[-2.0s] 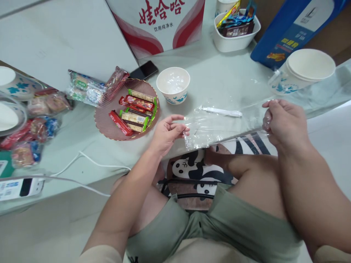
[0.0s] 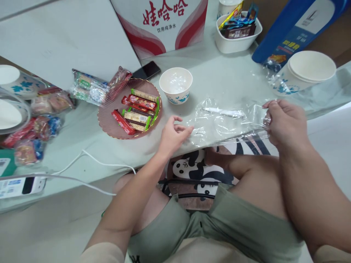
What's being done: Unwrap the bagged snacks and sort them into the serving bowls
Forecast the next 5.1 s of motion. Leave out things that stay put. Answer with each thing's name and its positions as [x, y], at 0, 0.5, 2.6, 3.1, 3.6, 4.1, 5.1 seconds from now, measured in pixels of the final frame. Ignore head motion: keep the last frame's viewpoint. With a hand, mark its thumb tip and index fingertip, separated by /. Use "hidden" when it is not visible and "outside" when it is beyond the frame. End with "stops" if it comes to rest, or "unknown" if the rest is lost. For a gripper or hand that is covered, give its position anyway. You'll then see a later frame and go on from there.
clear plastic wrap sheet: [230, 121] [226, 123] [226, 120] [211, 132] [214, 133] [213, 140] [207, 139]
left hand: [193, 127]/[184, 124] [187, 129]/[187, 136] [188, 134]/[187, 137] [179, 133]/[177, 135] [180, 133]/[181, 137] [186, 134]/[183, 135] [183, 127]/[182, 130]

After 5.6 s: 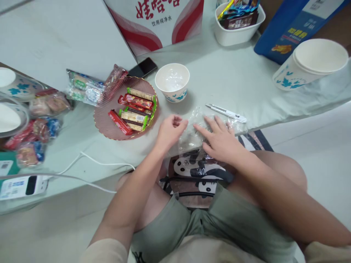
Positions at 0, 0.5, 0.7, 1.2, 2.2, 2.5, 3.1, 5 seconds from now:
clear plastic wrap sheet: [204, 136] [204, 134] [203, 132] [205, 126] [190, 120] [188, 121] [193, 142] [187, 144]
left hand: [187, 122]/[183, 123] [188, 121]/[184, 121] [184, 116]/[182, 119] [170, 104]/[165, 112] [114, 100]/[118, 109] [114, 102]/[116, 112] [133, 102]/[135, 112] [138, 102]/[141, 113]
right hand: [204, 142]/[193, 126] [206, 147]/[192, 130] [206, 145]/[193, 129] [232, 110]/[241, 88] [237, 110]/[236, 112] [236, 107]/[237, 119] [240, 138]/[236, 139] [219, 155]/[213, 156]

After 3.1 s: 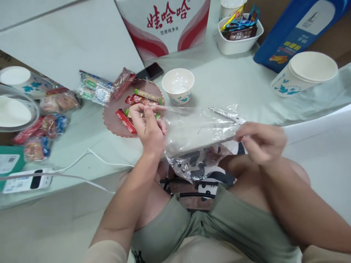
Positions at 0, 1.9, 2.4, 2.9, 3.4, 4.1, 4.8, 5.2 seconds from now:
clear plastic wrap sheet: [197, 139] [191, 142] [192, 145] [190, 147] [198, 130] [214, 126] [220, 138] [227, 144]
left hand: [145, 101]/[145, 110] [150, 101]/[150, 112] [147, 102]/[147, 109] [143, 104]/[145, 114] [145, 102]/[146, 112] [184, 120]/[180, 120] [175, 119]/[170, 117] [180, 122]/[177, 124]
right hand: [241, 137]/[237, 138] [221, 154]/[214, 156] [215, 156]/[213, 159] [223, 135]/[228, 130] [242, 122]/[240, 117] [246, 112]/[256, 108] [254, 109]/[268, 116] [272, 114]/[275, 133]

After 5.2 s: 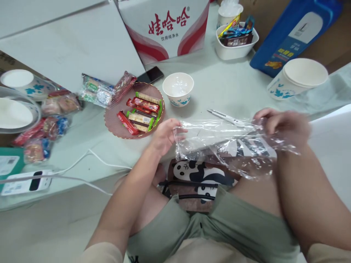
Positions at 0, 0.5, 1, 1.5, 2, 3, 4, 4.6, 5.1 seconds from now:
clear plastic wrap sheet: [225, 145] [206, 153] [208, 126] [198, 131] [198, 128] [196, 139] [196, 133] [200, 140] [193, 118]
left hand: [180, 124]/[177, 126] [185, 140]/[189, 123] [182, 128]/[194, 121] [188, 122]/[183, 124] [192, 128]/[189, 123] [188, 132]/[182, 114] [184, 125]/[183, 127] [201, 140]/[200, 130] [190, 133]/[187, 124]
right hand: [268, 117]/[271, 134] [214, 136]/[210, 120] [207, 126]/[216, 128] [203, 121]/[216, 125] [206, 127]/[204, 124] [202, 127]/[204, 123] [212, 122]/[211, 131] [198, 137]/[198, 142] [194, 120]/[198, 119]

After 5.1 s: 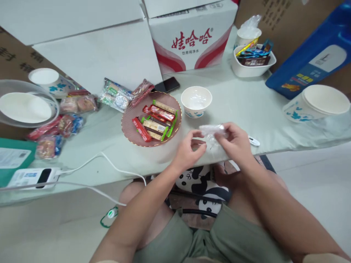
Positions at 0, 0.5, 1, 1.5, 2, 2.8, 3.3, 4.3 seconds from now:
clear plastic wrap sheet: [212, 133] [202, 100] hidden hidden hidden hidden hidden hidden
plastic-wrapped red snack pack: [141, 92] [141, 92] [141, 92] [141, 92] [141, 100] [175, 109] [209, 132] [202, 140]
white utility knife: [252, 140] [252, 140] [252, 140] [252, 140] [252, 140] [252, 140] [252, 140] [214, 145]
left hand: [207, 147]/[203, 137] [206, 153]/[205, 153] [209, 158]/[205, 161] [96, 136]/[108, 142] [83, 126]/[99, 124] [116, 149]/[122, 151] [211, 156]/[202, 136] [198, 144]/[190, 129]
right hand: [213, 135]/[217, 134] [195, 98]/[202, 96] [183, 96]/[191, 102] [160, 91]/[159, 88] [148, 101]/[143, 96] [173, 118]/[173, 112] [209, 143]/[208, 139] [217, 146]/[210, 147]

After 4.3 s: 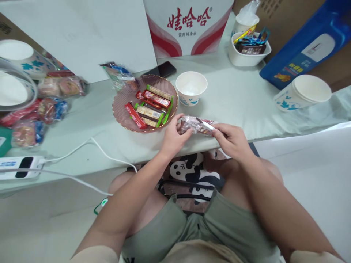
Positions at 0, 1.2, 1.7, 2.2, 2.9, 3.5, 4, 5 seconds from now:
plastic-wrapped red snack pack: [197, 126] [200, 128] [204, 131] [203, 127] [208, 122] [209, 121] [211, 120] [213, 122]
white utility knife: [210, 127] [242, 122] [265, 128] stops
left hand: [193, 129]/[185, 115] [190, 131]/[187, 124] [189, 131]/[192, 129] [188, 124]/[190, 127] [194, 134]/[189, 139] [197, 122]/[193, 129] [204, 134]/[201, 135] [208, 125]/[203, 131]
right hand: [212, 130]/[205, 132] [243, 127]/[240, 121] [217, 130]/[209, 124] [221, 118]/[219, 122] [225, 111]/[224, 102] [217, 124]/[217, 118] [213, 125]/[217, 107] [213, 129]/[216, 113]

